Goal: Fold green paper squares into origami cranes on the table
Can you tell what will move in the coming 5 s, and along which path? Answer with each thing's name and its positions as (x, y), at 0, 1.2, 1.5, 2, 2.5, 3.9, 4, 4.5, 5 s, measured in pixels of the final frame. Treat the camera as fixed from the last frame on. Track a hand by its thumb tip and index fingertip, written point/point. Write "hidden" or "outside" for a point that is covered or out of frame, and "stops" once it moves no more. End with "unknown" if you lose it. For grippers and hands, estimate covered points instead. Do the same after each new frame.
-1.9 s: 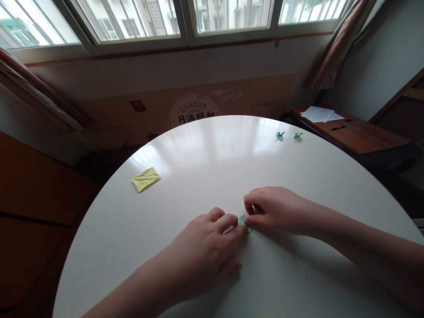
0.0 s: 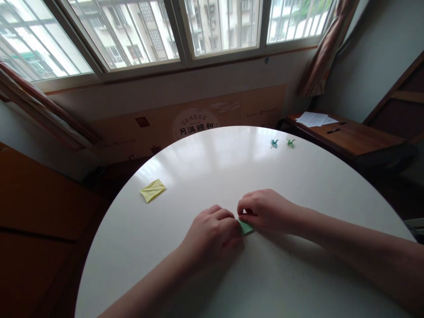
left hand: (238, 235)/(239, 235) (237, 238)/(249, 238) (239, 242)/(244, 240) (240, 245)/(247, 239) (246, 260)/(257, 243) (246, 258)/(252, 240) stops
right hand: (244, 215)/(242, 219) (250, 226)/(248, 231) (250, 224)/(248, 230) (251, 223)/(247, 226) (249, 215)/(248, 216) (247, 214)/(252, 211) (247, 213)/(252, 210) (252, 224)/(250, 215) (250, 217)/(249, 211)

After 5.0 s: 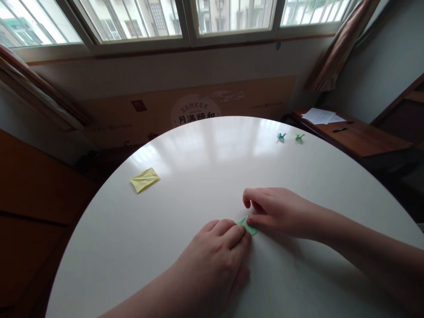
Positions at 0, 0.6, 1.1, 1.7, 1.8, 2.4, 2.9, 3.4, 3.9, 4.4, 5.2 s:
green folded paper square: (248, 225) (250, 228) (247, 235) (247, 242) (249, 243) (244, 229) (243, 207) (247, 212) (239, 208) (243, 223) (238, 225)
left hand: (247, 270)/(255, 246) (245, 269)/(254, 251) (214, 200)/(218, 204) (210, 181)/(207, 180) (209, 181)/(207, 182) (208, 190)/(212, 190) (244, 216)/(245, 216) (248, 218)/(243, 219) (237, 205)/(237, 206) (248, 219)/(240, 220) (239, 215)/(234, 223)
right hand: (252, 218)/(251, 211) (250, 220)/(243, 213) (256, 235)/(248, 232) (259, 246)/(247, 245) (261, 251)/(249, 248) (245, 239)/(247, 237) (240, 221)/(250, 219) (238, 217)/(245, 203) (235, 213)/(239, 215) (241, 223)/(246, 228) (236, 220)/(235, 225)

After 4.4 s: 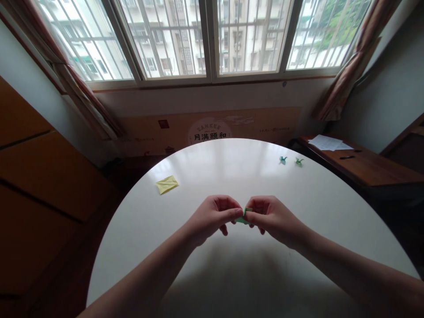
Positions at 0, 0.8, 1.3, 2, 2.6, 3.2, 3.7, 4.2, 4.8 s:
green folded paper square: (243, 216) (239, 218) (243, 209) (246, 210) (242, 221) (240, 214) (241, 207) (236, 209) (237, 209)
left hand: (246, 212)/(241, 215) (240, 211)/(237, 218) (241, 204)/(240, 211) (232, 198)/(236, 208) (236, 214)/(238, 222) (239, 206)/(237, 215) (239, 205)/(240, 205) (235, 202)/(230, 201) (227, 205)/(239, 206)
right hand: (242, 217)/(245, 222) (238, 212)/(237, 219) (244, 203)/(245, 211) (245, 204)/(251, 210) (241, 216)/(246, 222) (241, 208)/(244, 216) (238, 208)/(241, 214) (239, 213)/(238, 220) (238, 209)/(239, 218)

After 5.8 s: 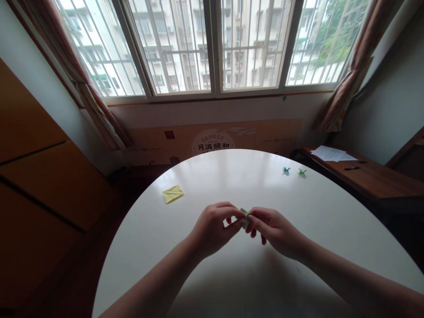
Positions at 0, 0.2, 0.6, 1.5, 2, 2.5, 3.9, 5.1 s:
left hand: (242, 221)/(247, 222) (242, 222)/(248, 223) (243, 222)/(249, 222) (238, 220)/(241, 222) (243, 224)/(245, 222) (242, 218)/(243, 220) (245, 215)/(244, 211) (245, 219)/(247, 209)
right hand: (245, 218)/(245, 230) (246, 217)/(246, 230) (247, 217)/(246, 230) (246, 224)/(248, 236) (250, 222)/(247, 235) (247, 222)/(244, 231) (248, 216)/(250, 215) (243, 223)/(246, 213)

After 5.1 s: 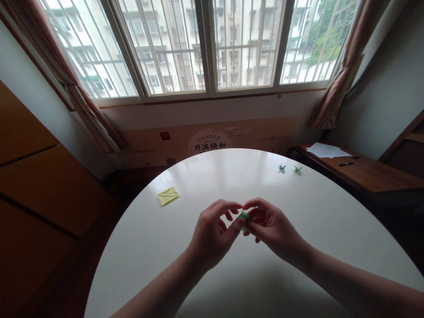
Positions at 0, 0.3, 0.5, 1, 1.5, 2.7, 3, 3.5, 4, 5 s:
green folded paper square: (244, 218) (243, 220) (241, 220) (243, 220) (246, 223) (249, 230) (248, 229) (248, 230) (249, 232) (245, 228)
left hand: (241, 220)/(243, 210) (234, 222)/(243, 213) (233, 221)/(241, 214) (230, 214)/(236, 206) (245, 217)/(244, 214) (236, 225)/(239, 229) (232, 222)/(236, 228) (234, 224)/(237, 230) (233, 227)/(236, 232) (249, 226)/(243, 235)
right hand: (239, 225)/(242, 214) (239, 225)/(242, 215) (242, 226)/(242, 218) (246, 223)/(242, 212) (243, 222)/(243, 209) (246, 226)/(238, 207) (246, 229)/(238, 209) (245, 230)/(237, 206) (245, 232)/(236, 209) (246, 228)/(238, 203)

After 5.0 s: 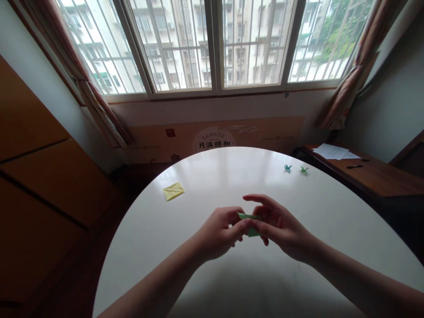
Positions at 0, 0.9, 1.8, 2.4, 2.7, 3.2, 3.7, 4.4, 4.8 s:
green folded paper square: (250, 224) (251, 222) (247, 218) (250, 216) (250, 220) (248, 220) (256, 211) (246, 218) (242, 235)
left hand: (254, 222)/(248, 232) (247, 211)/(243, 218) (241, 208)/(243, 222) (229, 204)/(230, 211) (241, 215)/(239, 219) (234, 218)/(232, 223) (244, 202)/(254, 219) (244, 221)/(241, 226) (243, 229)/(239, 232)
right hand: (251, 224)/(243, 200) (251, 223)/(244, 198) (244, 218)/(247, 222) (247, 216)/(254, 223) (246, 219)/(250, 226) (247, 219)/(251, 227) (257, 212)/(254, 217) (254, 209)/(245, 203) (243, 233)/(245, 238)

